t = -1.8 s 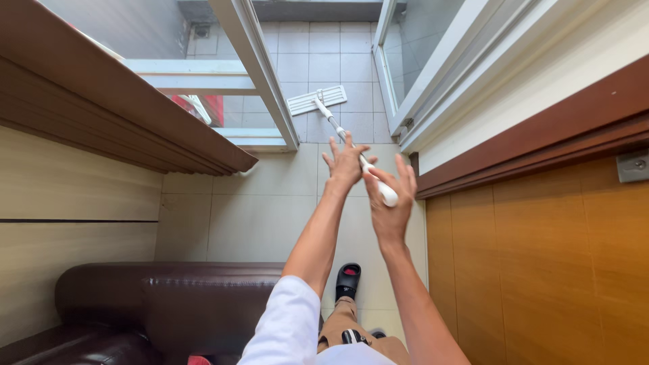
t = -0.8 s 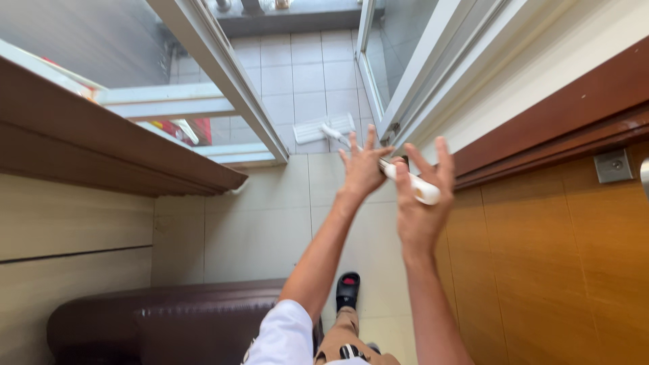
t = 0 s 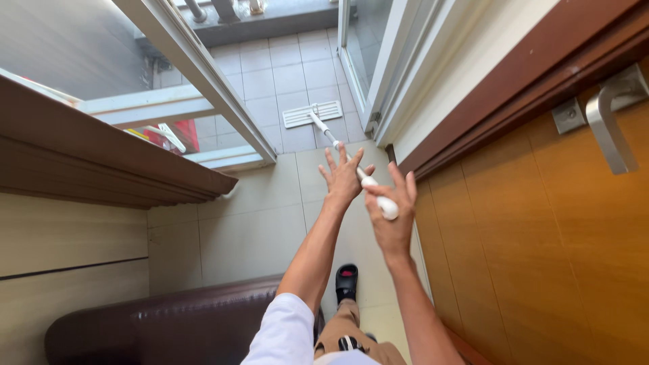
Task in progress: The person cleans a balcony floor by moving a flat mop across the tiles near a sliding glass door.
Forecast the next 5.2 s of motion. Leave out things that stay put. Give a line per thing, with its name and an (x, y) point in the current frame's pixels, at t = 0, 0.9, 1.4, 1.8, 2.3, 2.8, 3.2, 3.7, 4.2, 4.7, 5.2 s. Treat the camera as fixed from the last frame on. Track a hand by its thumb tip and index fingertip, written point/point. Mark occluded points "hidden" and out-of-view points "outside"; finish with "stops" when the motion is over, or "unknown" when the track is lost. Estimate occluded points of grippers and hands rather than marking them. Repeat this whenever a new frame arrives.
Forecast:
white flat mop: (337, 144) (345, 143) (338, 162) (325, 150) (322, 155) (317, 150) (322, 158) (318, 155) (340, 150) (331, 157) (351, 169)
left hand: (374, 169)/(362, 149) (376, 166)/(370, 161) (366, 180)/(367, 171) (351, 173)/(347, 166) (355, 171)/(352, 169) (352, 169)/(347, 165) (352, 166)/(353, 161) (353, 182)/(343, 169) (388, 162)/(389, 156) (359, 184)/(354, 173) (376, 188)/(385, 168)
right hand: (368, 198)/(367, 187) (364, 195)/(369, 182) (371, 191)/(369, 186) (341, 199)/(347, 189) (343, 189)/(347, 180) (336, 191)/(343, 177) (349, 175)/(349, 167) (341, 209)/(349, 196) (386, 172)/(387, 159) (341, 212)/(342, 202) (386, 202)/(388, 184)

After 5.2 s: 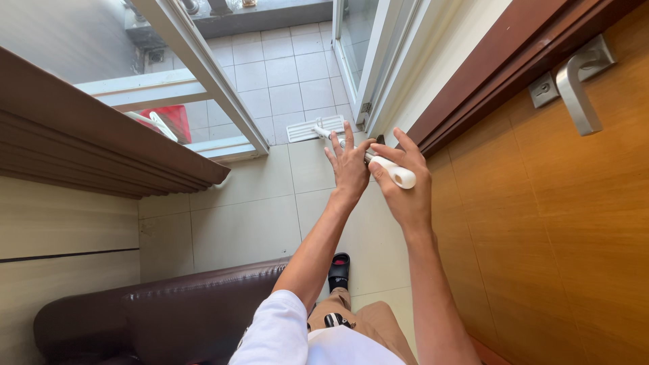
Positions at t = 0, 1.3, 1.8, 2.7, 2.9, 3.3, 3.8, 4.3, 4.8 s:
white flat mop: (341, 142) (365, 104) (311, 42) outside outside outside outside outside outside
left hand: (366, 164)/(375, 144) (385, 105)/(380, 105) (335, 51)/(333, 58) outside outside outside outside outside outside
right hand: (374, 167)/(376, 149) (396, 101)/(390, 90) (328, 28)/(325, 23) outside outside outside outside outside outside

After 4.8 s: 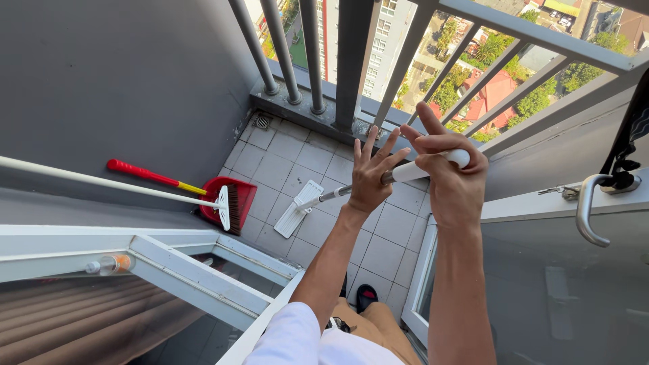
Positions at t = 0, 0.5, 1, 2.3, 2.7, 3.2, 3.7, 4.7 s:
white flat mop: (344, 191) (332, 190) (406, 217) (331, 161) (401, 196) (410, 214) (336, 159) (351, 167)
left hand: (390, 168)/(409, 151) (374, 180)/(384, 170) (454, 218)/(469, 214) (362, 175)/(378, 167) (431, 207)/(451, 202) (436, 233)/(456, 228) (366, 180)/(380, 170) (378, 186)/(392, 178)
right hand: (421, 157)/(422, 145) (407, 190)/(408, 184) (536, 223)/(564, 196) (415, 164)/(440, 137) (527, 211)/(563, 190) (538, 252)/(581, 237) (426, 179)/(442, 161) (433, 188)/(451, 165)

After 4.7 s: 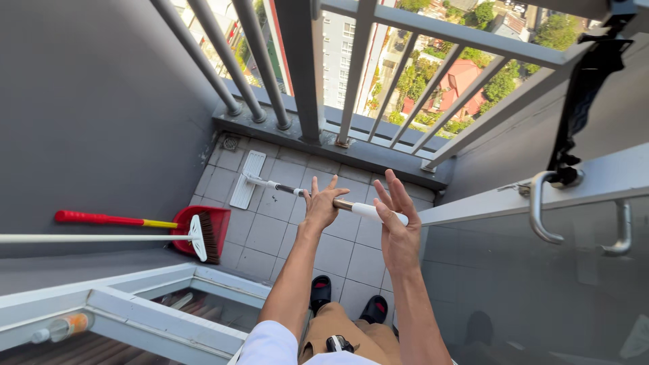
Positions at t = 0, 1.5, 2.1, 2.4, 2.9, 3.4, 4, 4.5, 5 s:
white flat mop: (300, 193) (256, 170) (277, 188) (344, 215) (409, 235) (321, 201) (241, 187) (319, 208) (400, 240)
left hand: (336, 203)/(349, 191) (299, 180)/(306, 167) (314, 201)/(320, 183) (374, 218)/(389, 203) (432, 236)/(453, 226) (353, 210)/(370, 199) (279, 203)/(289, 187) (348, 220)/(365, 206) (424, 245)/(444, 236)
right hand: (380, 208)/(394, 181) (329, 159)/(339, 134) (345, 197)/(353, 172) (459, 216)/(474, 190) (555, 247)/(574, 222) (421, 199)/(431, 179) (307, 197)/(309, 178) (421, 224)/(434, 199) (572, 257)/(584, 232)

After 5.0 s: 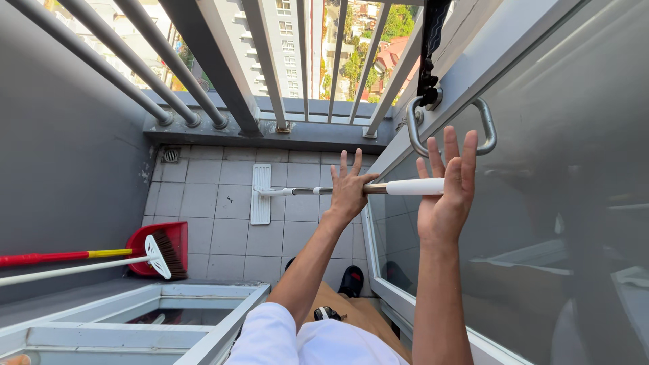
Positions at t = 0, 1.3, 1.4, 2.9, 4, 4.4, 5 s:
white flat mop: (322, 191) (161, 167) (164, 169) (265, 196) outside outside outside
left hand: (362, 190)/(379, 176) (216, 182)/(218, 159) (223, 171)/(220, 159) (318, 189)/(324, 169) outside/(367, 363) outside outside
right hand: (458, 160)/(474, 133) (196, 167)/(202, 142) (197, 173)/(204, 146) (313, 186)/(315, 155) outside outside outside

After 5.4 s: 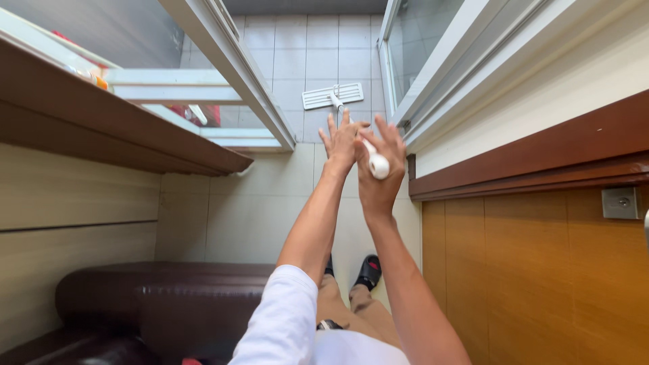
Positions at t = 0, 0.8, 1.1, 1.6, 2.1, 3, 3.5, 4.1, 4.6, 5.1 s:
white flat mop: (345, 115) (338, 119) (334, 121) (328, 136) (326, 126) (356, 139) (396, 175) (432, 187) (436, 183) (425, 171)
left hand: (364, 135)/(369, 124) (360, 135)/(363, 129) (364, 141)/(358, 141) (351, 144)/(352, 138) (359, 143)/(354, 133) (393, 159)/(386, 156) (416, 180)/(418, 172) (461, 189)/(446, 188) (451, 183)/(441, 184) (457, 195)/(443, 188)
right hand: (356, 141)/(360, 133) (339, 142)/(347, 130) (331, 155)/(338, 145) (328, 154)/(332, 144) (336, 165)/(343, 149) (368, 180)/(375, 172) (443, 202)/(442, 186) (504, 239)/(498, 218) (516, 238)/(504, 211) (528, 239)/(516, 212)

